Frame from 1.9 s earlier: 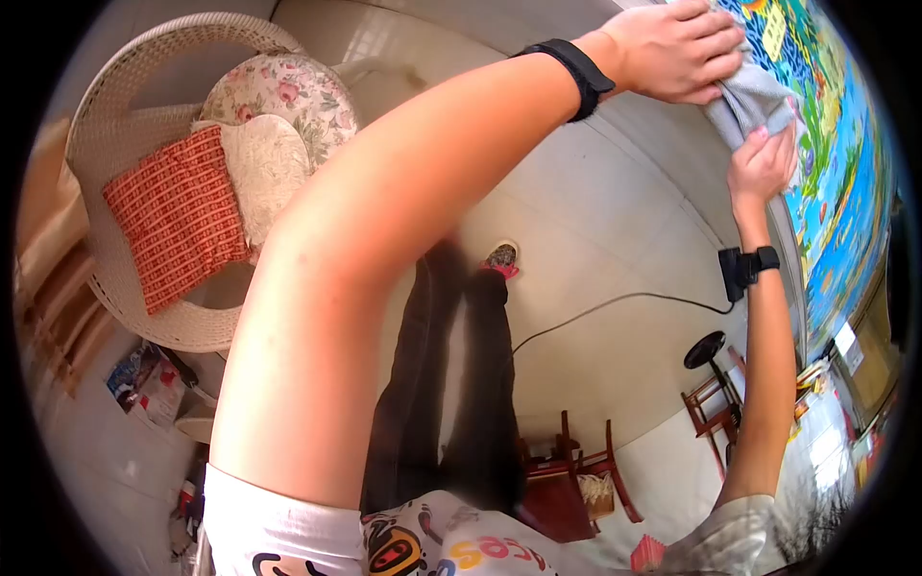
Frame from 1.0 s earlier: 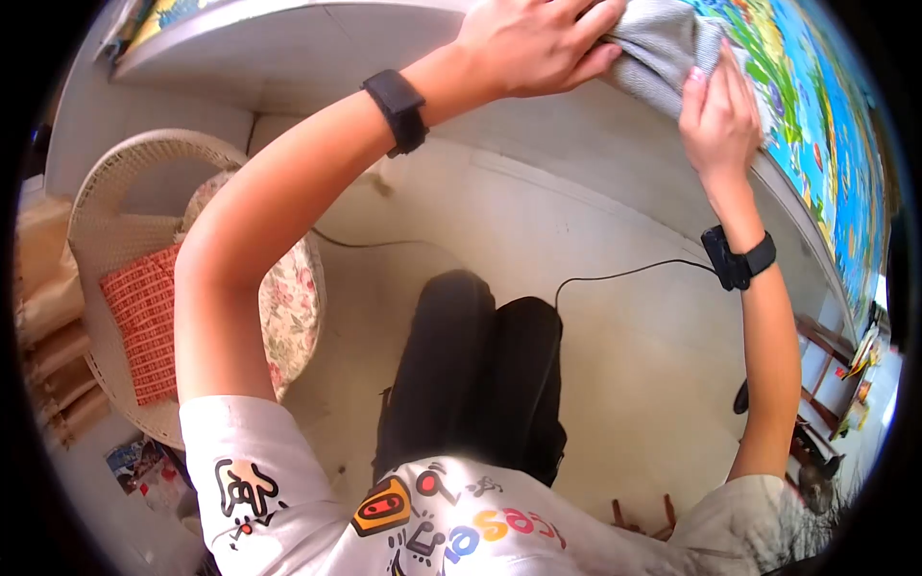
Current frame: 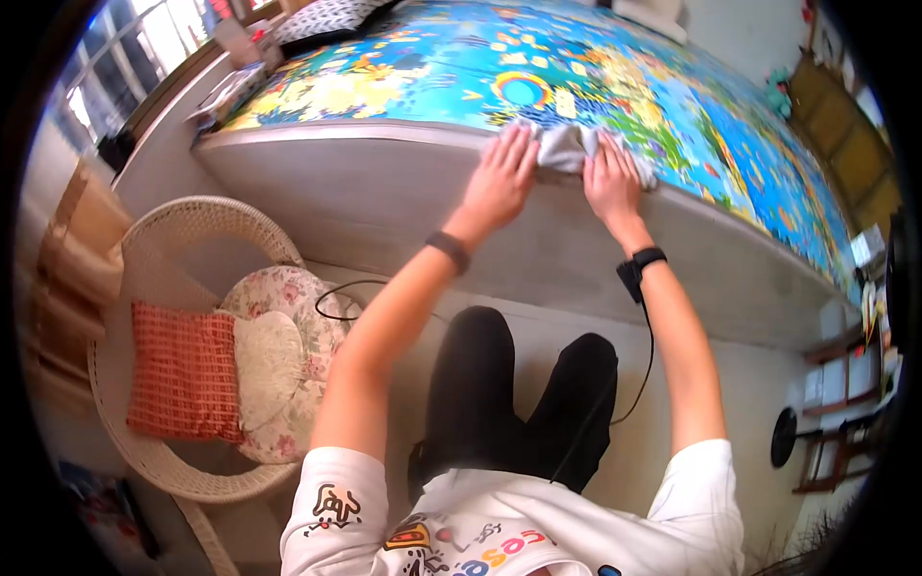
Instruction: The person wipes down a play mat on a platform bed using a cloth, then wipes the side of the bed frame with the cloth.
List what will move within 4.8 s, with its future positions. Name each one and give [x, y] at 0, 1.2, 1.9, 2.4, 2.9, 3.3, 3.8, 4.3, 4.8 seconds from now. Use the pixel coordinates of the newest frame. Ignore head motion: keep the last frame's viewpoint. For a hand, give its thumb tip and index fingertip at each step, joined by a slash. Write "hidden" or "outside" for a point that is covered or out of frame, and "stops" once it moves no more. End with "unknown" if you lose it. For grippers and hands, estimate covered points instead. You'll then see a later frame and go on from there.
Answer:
grey cleaning cloth: [565, 148] [566, 196] [573, 177] [579, 160] [589, 159] [669, 180] [602, 173] [599, 175] [524, 158]
left hand: [532, 179]/[533, 141] [163, 285]/[151, 259] unknown

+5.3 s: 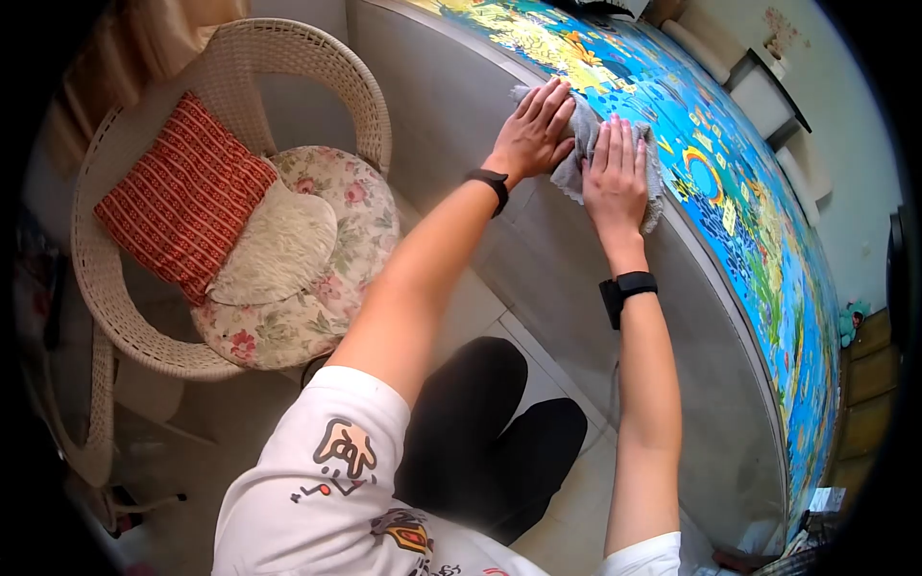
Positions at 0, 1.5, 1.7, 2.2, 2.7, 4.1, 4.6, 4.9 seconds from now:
grey cleaning cloth: [582, 141] [665, 198] [659, 200] [637, 245] [654, 279] [752, 367] [668, 384] [697, 358]
left hand: [573, 141]/[573, 99] [646, 197]/[651, 171] [639, 206]/[644, 176] [614, 264]/[625, 238] [627, 292]/[637, 282] [730, 387]/[747, 382] [642, 382]/[658, 384] [657, 348]/[681, 351]
right hand: [584, 159]/[606, 122] [673, 236]/[684, 204] [671, 238]/[678, 204] [643, 283]/[638, 258] [657, 326]/[659, 302] [744, 387]/[763, 383] [656, 397]/[680, 396] [684, 385]/[711, 380]

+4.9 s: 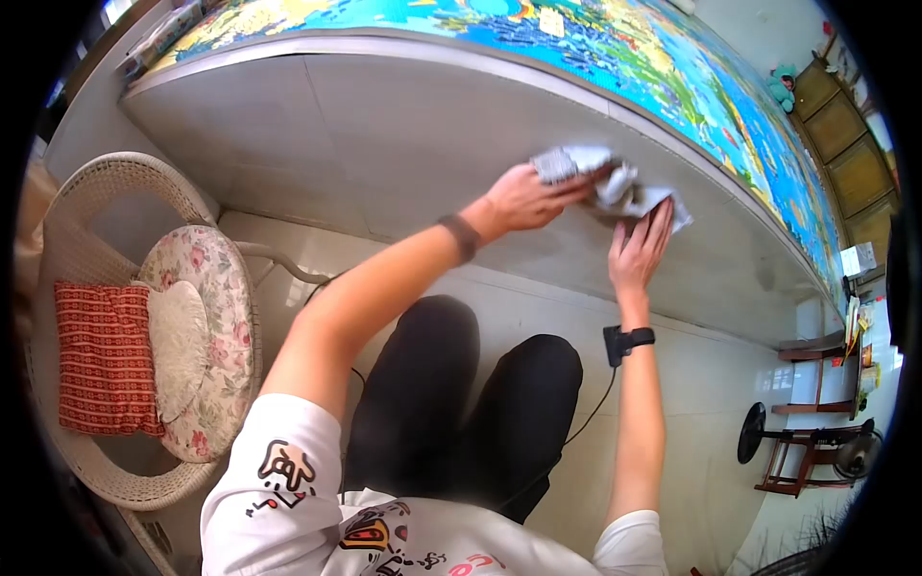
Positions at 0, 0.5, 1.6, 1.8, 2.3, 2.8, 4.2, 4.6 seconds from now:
grey cleaning cloth: [614, 186] [526, 155] [724, 189] [753, 217] [785, 249] [783, 250] [729, 219] [707, 225]
left hand: [557, 201]/[587, 189] [477, 192]/[499, 177] [687, 191]/[709, 194] [726, 217]/[747, 222] [768, 259]/[769, 254] [764, 264]/[772, 260] [702, 232]/[725, 233] [689, 248]/[705, 248]
right hand: [620, 222]/[647, 200] [547, 185]/[542, 157] [730, 214]/[735, 196] [755, 240]/[767, 223] [790, 256]/[794, 247] [789, 259]/[791, 250] [751, 236]/[760, 222] [725, 258]/[730, 246]

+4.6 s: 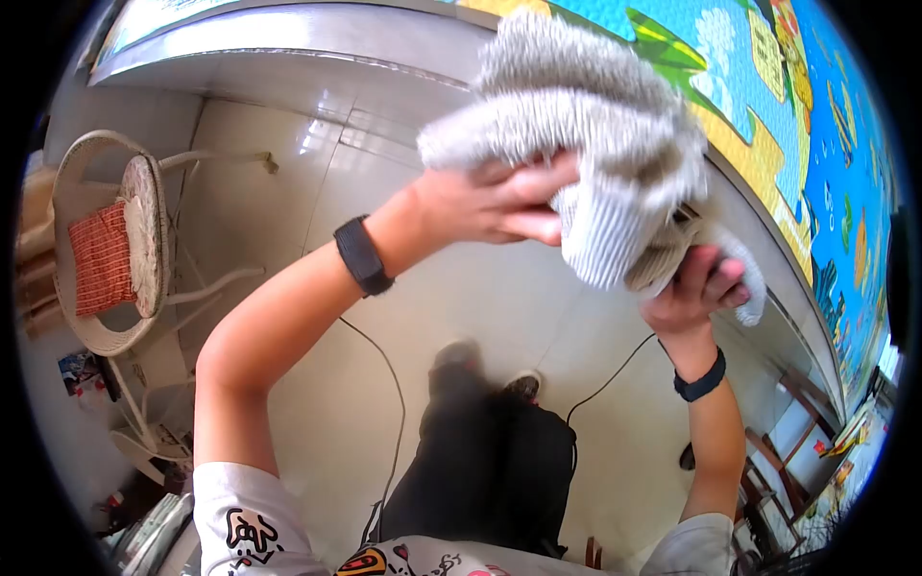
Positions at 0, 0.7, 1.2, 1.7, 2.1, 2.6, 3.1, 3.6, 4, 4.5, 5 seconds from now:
grey cleaning cloth: [605, 166] [600, 215] [687, 248] [727, 272] [787, 326] [687, 283] [819, 357] [723, 311] [828, 390] [831, 397] [834, 396]
left hand: [538, 201]/[558, 214] [529, 204]/[559, 199] [623, 233]/[650, 234] [658, 252]/[679, 249] [743, 315]/[760, 317] [641, 258]/[663, 258] [790, 365]/[802, 368] [693, 296]/[710, 298] [802, 401]/[817, 402] [808, 397]/[823, 408] [812, 396]/[829, 401]
right hand: [641, 251]/[651, 233] [654, 257]/[633, 231] [703, 284]/[697, 265] [737, 325]/[742, 304] [787, 351]/[811, 344] [706, 312]/[704, 294] [803, 359]/[825, 364] [716, 314]/[743, 316] [807, 395]/[825, 405] [818, 395]/[837, 397] [821, 400]/[838, 401]

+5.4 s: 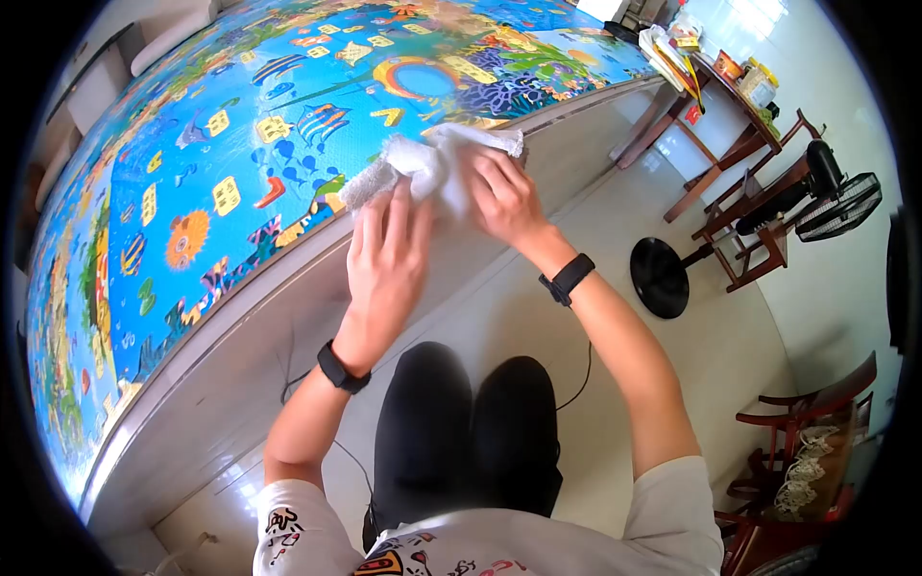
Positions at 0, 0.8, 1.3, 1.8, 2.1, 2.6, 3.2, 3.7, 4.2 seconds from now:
grey cleaning cloth: [435, 170] [566, 110] [571, 109] [616, 99] [603, 100] [597, 112] [596, 111] [601, 112] [598, 103]
left hand: [406, 229]/[423, 187] [560, 150]/[565, 120] [555, 138]/[568, 111] [613, 120]/[615, 104] [585, 118]/[588, 87] [579, 114]/[576, 86] [578, 117]/[578, 87] stops
right hand: [468, 189]/[456, 158] [582, 125]/[582, 102] [581, 121]/[585, 101] [634, 121]/[637, 108] [630, 115]/[631, 101] [636, 87]/[631, 78] [632, 91]/[625, 81] [643, 91]/[636, 84] [604, 128]/[608, 107]

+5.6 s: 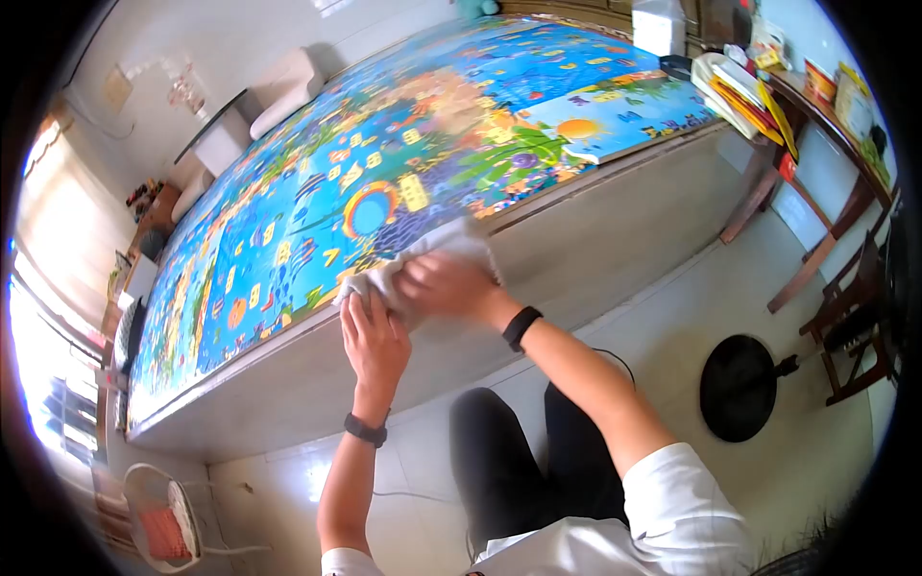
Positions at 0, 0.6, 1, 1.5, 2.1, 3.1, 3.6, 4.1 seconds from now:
grey cleaning cloth: [421, 271] [573, 193] [571, 198] [558, 209] [347, 319] [396, 282] [488, 329] [467, 238]
left hand: [389, 314]/[371, 286] [549, 222]/[545, 193] [551, 221]/[546, 194] [526, 241]/[520, 212] [332, 336]/[311, 317] [381, 315]/[366, 299] [468, 358]/[472, 339] [457, 272]/[438, 246]
right hand: [419, 288]/[401, 275] [588, 199]/[586, 176] [588, 174]/[588, 156] [582, 212]/[591, 187] [375, 313]/[354, 299] [436, 279]/[408, 270] [514, 327]/[495, 324] [487, 247]/[470, 226]

